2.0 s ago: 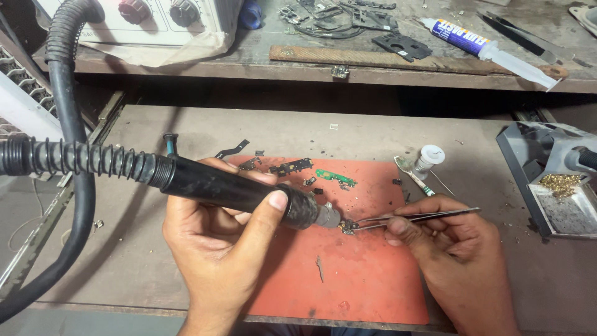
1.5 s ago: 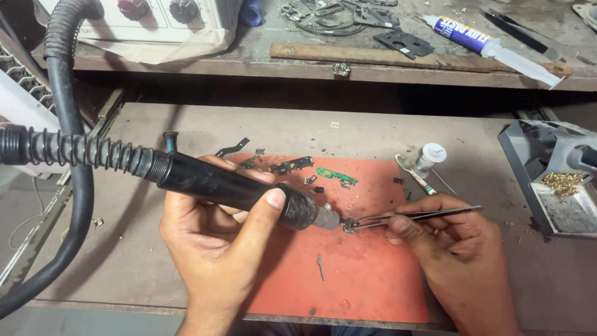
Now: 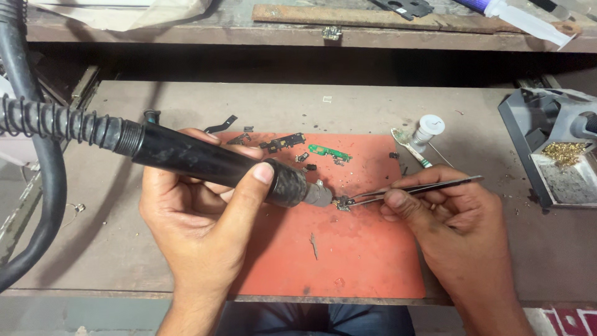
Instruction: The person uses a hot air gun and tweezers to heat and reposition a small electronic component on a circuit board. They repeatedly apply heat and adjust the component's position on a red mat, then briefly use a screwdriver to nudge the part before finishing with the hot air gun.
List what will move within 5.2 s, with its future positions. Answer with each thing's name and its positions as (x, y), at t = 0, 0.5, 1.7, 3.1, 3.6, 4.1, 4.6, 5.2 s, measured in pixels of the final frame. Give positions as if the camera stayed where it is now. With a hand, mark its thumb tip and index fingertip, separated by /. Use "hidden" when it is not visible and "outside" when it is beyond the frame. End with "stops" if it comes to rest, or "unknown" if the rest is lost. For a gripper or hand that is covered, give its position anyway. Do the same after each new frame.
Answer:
right hand: (392, 196)/(393, 188) (394, 198)/(394, 187) (392, 200)/(391, 193) (394, 203)/(391, 197) (394, 203)/(392, 200) (392, 204)/(391, 200) (389, 201)/(389, 197) (390, 195)/(391, 191)

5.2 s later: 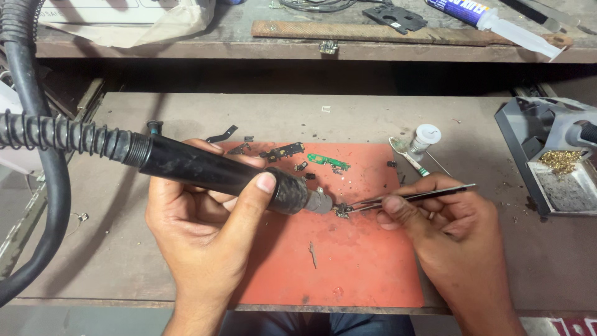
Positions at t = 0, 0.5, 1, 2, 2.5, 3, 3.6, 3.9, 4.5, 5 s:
metal tweezers: (412, 197) (417, 199) (413, 202) (415, 206) (415, 204) (414, 202) (413, 200) (417, 200) (413, 204) (412, 210)
right hand: (390, 203)/(391, 199) (391, 208)/(392, 198) (389, 210)/(392, 201) (384, 214)/(387, 206) (388, 212)/(389, 204) (387, 211)/(389, 204) (389, 206)/(390, 202) (391, 207)/(394, 199) (384, 212)/(389, 205) (383, 217)/(385, 206)

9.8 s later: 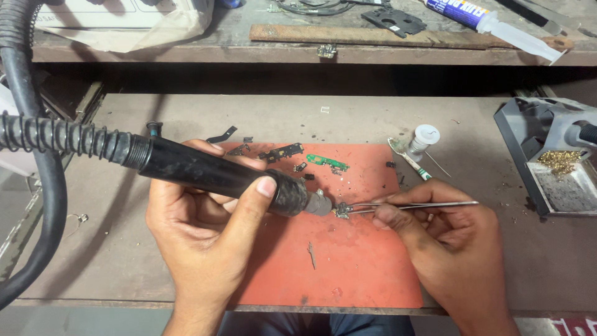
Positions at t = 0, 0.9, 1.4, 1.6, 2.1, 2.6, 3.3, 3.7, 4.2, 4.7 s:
black hot air gun: (220, 176) (220, 176) (220, 177) (220, 176) (219, 177) (217, 179) (262, 89) (353, 64) (520, 58) (558, 54)
metal tweezers: (412, 205) (416, 201) (413, 206) (413, 205) (412, 206) (444, 194) (423, 171) (407, 188) stops
blue-handled soldering iron: (588, 134) (588, 134) (588, 134) (588, 134) (588, 134) (588, 134) (588, 134) (588, 134) outside outside
small black circuit board: (341, 210) (341, 212) (341, 212) (341, 211) (341, 210) (360, 214) stops
left hand: (264, 182)/(219, 149) (265, 182)/(220, 151) (263, 183)/(219, 150) (264, 181)/(219, 150) (263, 183)/(218, 152) (262, 184)/(212, 154) (323, 103)/(259, 52) (417, 81)/(362, 18) outside/(530, 13) outside/(567, 15)
right hand: (386, 213)/(384, 205) (386, 206)/(390, 202) (383, 214)/(387, 204) (382, 211)/(387, 204) (381, 212)/(384, 203) (419, 194)/(416, 185) (412, 185)/(442, 196) (456, 187)/(472, 180) outside outside

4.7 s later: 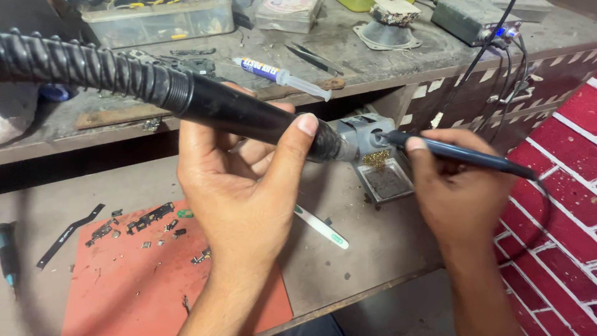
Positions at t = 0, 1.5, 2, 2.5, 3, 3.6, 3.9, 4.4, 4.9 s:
black hot air gun: (257, 120) (45, 246) (70, 246) (75, 246) (76, 250) (78, 247) (80, 247) (76, 250) (75, 250)
blue-handled soldering iron: (457, 154) (339, 237) (329, 249) (327, 249) (325, 262) (328, 263) (329, 262) (331, 264) (325, 265)
left hand: (304, 121)/(251, 98) (112, 235)/(39, 220) (125, 236)/(64, 219) (130, 238)/(67, 222) (132, 241)/(75, 226) (132, 240)/(71, 220) (134, 241)/(75, 223) stops
right hand: (414, 137)/(422, 135) (295, 233)/(291, 226) (278, 242)/(279, 234) (273, 244)/(275, 239) (273, 254)/(274, 239) (275, 260)/(277, 246) (273, 258)/(275, 243) (276, 261)/(278, 245) (271, 259)/(273, 245)

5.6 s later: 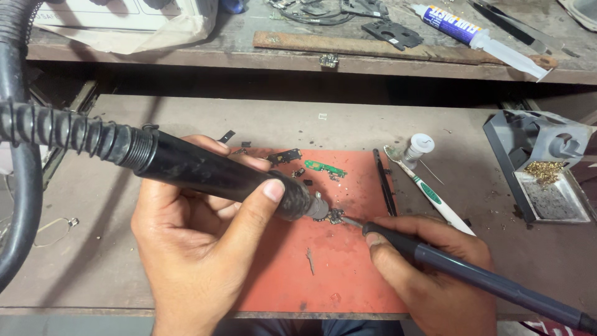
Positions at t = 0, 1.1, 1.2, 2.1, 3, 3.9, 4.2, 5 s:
blue-handled soldering iron: (461, 270) (447, 279) stops
left hand: (272, 187)/(225, 151) (270, 189)/(226, 152) (272, 191)/(228, 153) (276, 187)/(232, 149) (280, 190)/(235, 148) (281, 195)/(236, 153) (277, 192)/(232, 150) (280, 184)/(236, 144)

